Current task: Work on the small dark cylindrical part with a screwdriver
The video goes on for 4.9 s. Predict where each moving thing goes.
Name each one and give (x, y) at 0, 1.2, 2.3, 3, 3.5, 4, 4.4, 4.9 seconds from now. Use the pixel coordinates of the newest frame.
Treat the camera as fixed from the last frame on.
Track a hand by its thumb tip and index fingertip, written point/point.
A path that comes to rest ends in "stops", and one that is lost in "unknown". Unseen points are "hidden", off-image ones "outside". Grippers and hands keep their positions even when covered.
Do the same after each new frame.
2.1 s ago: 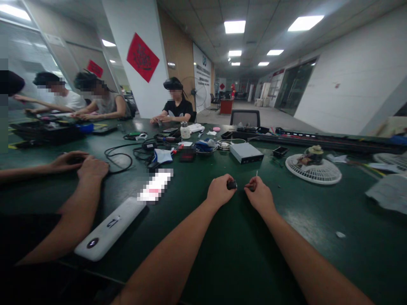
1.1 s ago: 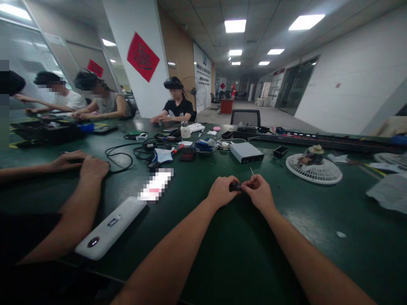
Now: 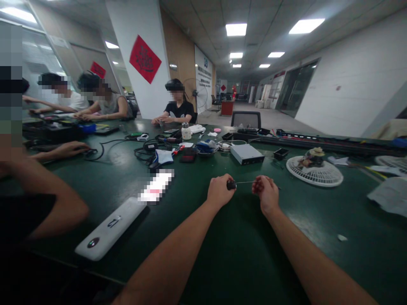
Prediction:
right hand: (260, 174)/(257, 179) (256, 174)/(255, 180) (256, 174)/(255, 180) (256, 174)/(255, 180) (256, 174)/(254, 180) (255, 175)/(254, 179) (259, 174)/(256, 179) (242, 192)/(244, 189)

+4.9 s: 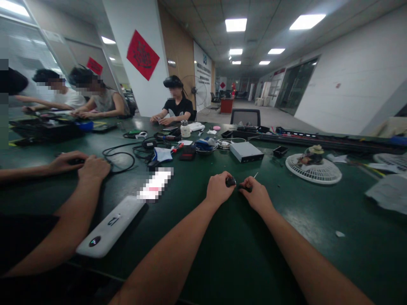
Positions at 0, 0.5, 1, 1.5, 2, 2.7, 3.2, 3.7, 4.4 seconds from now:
right hand: (241, 190)/(244, 186) (244, 183)/(251, 181) (241, 183)/(251, 182) (240, 184)/(250, 182) (251, 175)/(249, 175) (261, 172)/(252, 178) stops

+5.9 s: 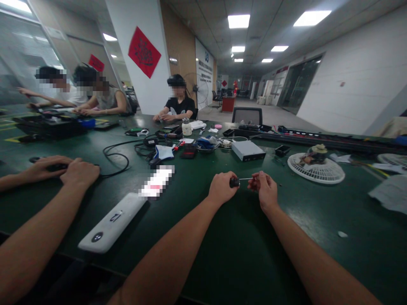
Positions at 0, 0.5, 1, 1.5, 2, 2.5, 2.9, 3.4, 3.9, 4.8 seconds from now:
left hand: (238, 186)/(236, 180) (237, 186)/(236, 181) (235, 183)/(237, 180) (231, 182)/(236, 179) (230, 181)/(234, 176) (237, 185)/(238, 181) (237, 185)/(236, 181) (237, 186)/(237, 181) (240, 188)/(240, 182) (234, 183)/(234, 178)
right hand: (260, 170)/(253, 176) (259, 170)/(253, 177) (258, 170)/(253, 177) (260, 170)/(254, 177) (256, 171)/(252, 179) (242, 185)/(242, 184) (241, 186)/(243, 186) (243, 183)/(250, 180) (242, 184)/(249, 182) (257, 171)/(250, 177)

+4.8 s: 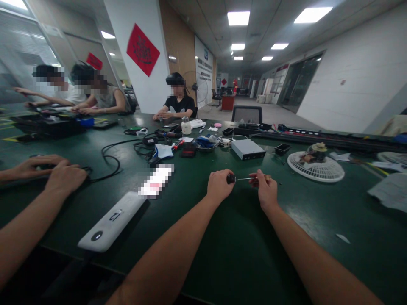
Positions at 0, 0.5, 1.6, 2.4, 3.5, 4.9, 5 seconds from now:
left hand: (234, 181)/(234, 177) (236, 182)/(236, 178) (235, 182)/(236, 179) (235, 183)/(236, 179) (235, 183)/(236, 179) (239, 187)/(240, 182) (240, 187)/(240, 182)
right hand: (257, 169)/(250, 176) (255, 170)/(250, 177) (255, 170)/(250, 177) (255, 170)/(250, 177) (256, 169)/(250, 175) (242, 181)/(254, 178) (242, 181)/(254, 179)

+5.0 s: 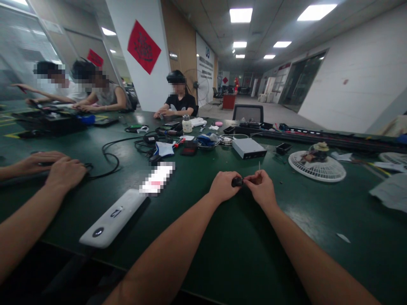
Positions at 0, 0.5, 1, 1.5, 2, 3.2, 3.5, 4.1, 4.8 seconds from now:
right hand: (243, 181)/(255, 178) (241, 180)/(251, 177) (264, 167)/(256, 171) (258, 168)/(256, 175) stops

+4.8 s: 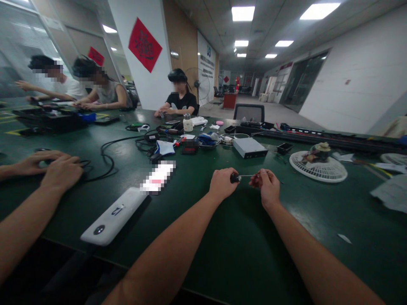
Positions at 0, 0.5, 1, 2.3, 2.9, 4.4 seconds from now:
right hand: (260, 168)/(258, 174) (269, 166)/(267, 173) (246, 185)/(243, 178) unknown

